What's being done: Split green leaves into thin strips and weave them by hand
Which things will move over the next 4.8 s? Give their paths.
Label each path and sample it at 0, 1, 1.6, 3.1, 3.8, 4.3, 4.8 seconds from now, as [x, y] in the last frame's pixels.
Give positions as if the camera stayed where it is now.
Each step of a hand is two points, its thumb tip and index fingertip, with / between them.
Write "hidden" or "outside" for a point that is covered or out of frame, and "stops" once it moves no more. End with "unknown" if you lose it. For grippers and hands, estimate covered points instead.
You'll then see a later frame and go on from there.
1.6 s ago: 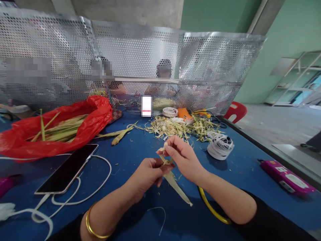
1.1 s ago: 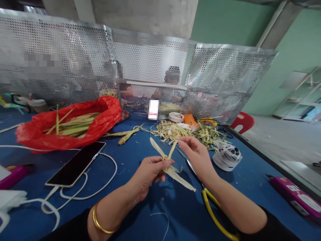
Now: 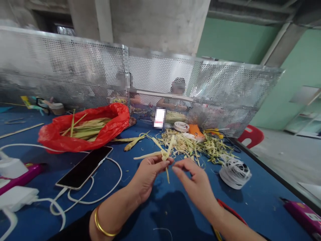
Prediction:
pale green woven leaf strips: [165, 157] [171, 164] [170, 163] [178, 181] [182, 186] [171, 167] [172, 169]
left hand: [173, 162]/[172, 160] [177, 165]/[175, 166] [174, 160]/[172, 170] [188, 180]/[183, 192] [190, 188]/[184, 201] [174, 162]/[174, 171] [176, 167]/[173, 175]
right hand: [176, 168]/[176, 173] [177, 164]/[179, 168] [183, 160]/[184, 161] [176, 168]/[178, 173] [179, 164]/[180, 170] [176, 169]/[180, 172] [178, 167]/[182, 176]

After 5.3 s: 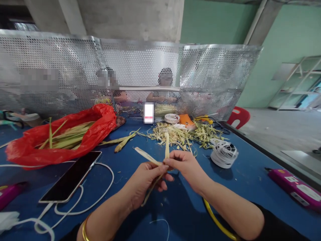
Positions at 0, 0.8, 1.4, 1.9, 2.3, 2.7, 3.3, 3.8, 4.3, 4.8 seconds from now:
pale green woven leaf strips: [164, 165] [158, 157] [156, 154] [158, 159] [160, 161] [159, 161] [160, 167] stops
left hand: [170, 164]/[173, 170] [163, 159]/[164, 155] [157, 156]/[158, 152] [163, 158]/[162, 162] [162, 158]/[162, 161] [161, 158]/[161, 158] [166, 167]/[164, 170] [162, 158]/[166, 168] [167, 168]/[166, 172] [164, 166]/[165, 170]
right hand: [164, 160]/[170, 166] [156, 172]/[158, 178] [165, 164]/[167, 169] [166, 163]/[166, 169] [167, 166]/[168, 175] [164, 167]/[166, 175] [172, 158]/[168, 165] [167, 159]/[164, 164] [167, 161]/[167, 168] [167, 159]/[165, 161]

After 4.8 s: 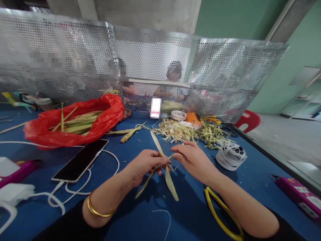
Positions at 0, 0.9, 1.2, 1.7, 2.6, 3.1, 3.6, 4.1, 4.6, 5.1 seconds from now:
pale green woven leaf strips: [166, 160] [163, 151] [163, 155] [169, 160] [173, 161] [172, 161] [174, 167] [163, 153] [164, 146] [171, 143]
left hand: [170, 159]/[170, 164] [165, 149]/[167, 152] [167, 153]/[166, 155] [174, 160]/[173, 165] [173, 153]/[177, 164] [176, 157]/[175, 164] [179, 167]/[178, 173] [166, 149]/[165, 153] [165, 141]/[168, 145] [150, 136]/[152, 134]
right hand: [174, 153]/[171, 155] [169, 159]/[171, 162] [169, 161]/[171, 168] [175, 151]/[173, 150] [182, 144]/[177, 148] [178, 147]/[179, 152] [174, 155]/[170, 155] [172, 156]/[172, 162] [165, 149]/[167, 155] [174, 147]/[174, 151]

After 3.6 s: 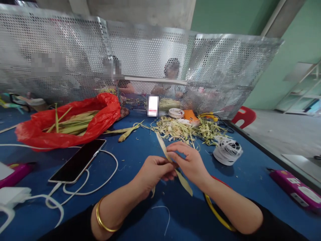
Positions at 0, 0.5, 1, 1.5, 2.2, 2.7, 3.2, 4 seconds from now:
pale green woven leaf strips: [172, 164] [161, 151] [162, 144] [168, 141] [164, 146] [162, 148] [167, 153] [170, 159]
left hand: [177, 164]/[177, 170] [164, 147]/[163, 151] [163, 139]/[166, 143] [148, 134]/[150, 133] [165, 144]/[165, 146] [168, 146]/[164, 149] [173, 153]/[175, 160] [174, 162]/[174, 169]
right hand: [171, 152]/[168, 153] [170, 154]/[170, 160] [162, 147]/[165, 153] [172, 144]/[172, 148] [173, 146]/[169, 148] [172, 148]/[169, 153] [169, 146]/[171, 156] [171, 147]/[172, 154]

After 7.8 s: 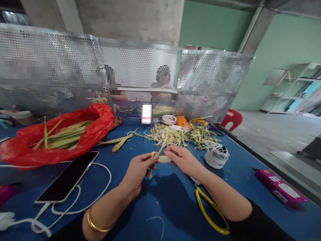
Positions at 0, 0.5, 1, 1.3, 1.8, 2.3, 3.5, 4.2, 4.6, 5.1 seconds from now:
pale green woven leaf strips: [156, 157] [159, 159] [159, 160] [160, 160] [162, 161] [161, 165] [163, 171] [160, 165] [152, 156] [151, 153]
left hand: [161, 156]/[161, 157] [162, 160]/[162, 162] [161, 160]/[159, 160] [161, 161]/[158, 159] [163, 163]/[160, 160] [160, 168]/[159, 153] [172, 169]/[168, 176] [163, 162]/[163, 168] [157, 153]/[158, 153] [159, 154]/[158, 152]
right hand: [166, 153]/[164, 156] [175, 147]/[168, 146] [165, 156]/[164, 158] [166, 158]/[164, 163] [165, 159]/[164, 162] [163, 161]/[162, 167] [164, 151]/[164, 156] [168, 151]/[166, 154] [155, 169]/[154, 172] [150, 174]/[152, 184]

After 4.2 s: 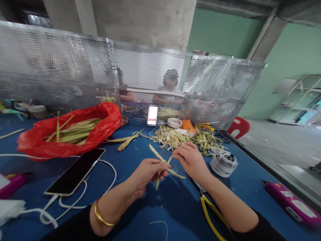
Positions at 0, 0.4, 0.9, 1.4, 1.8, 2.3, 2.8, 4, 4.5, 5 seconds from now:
pale green woven leaf strips: [166, 167] [159, 157] [159, 154] [162, 157] [163, 158] [163, 158] [163, 160] [168, 167] [168, 168] [171, 174]
left hand: [170, 165]/[170, 170] [165, 154]/[165, 155] [167, 156]/[165, 154] [167, 161]/[167, 157] [170, 159]/[169, 160] [164, 151]/[167, 161] [168, 159]/[164, 165] [173, 168]/[171, 174] [172, 163]/[173, 171] [173, 173]/[167, 184]
right hand: [175, 153]/[173, 156] [162, 171]/[160, 174] [157, 175]/[158, 186] [171, 160]/[168, 156] [172, 160]/[169, 164] [173, 159]/[172, 164] [175, 161]/[172, 166] [173, 156]/[175, 161] [180, 149]/[179, 150] [171, 161]/[174, 168]

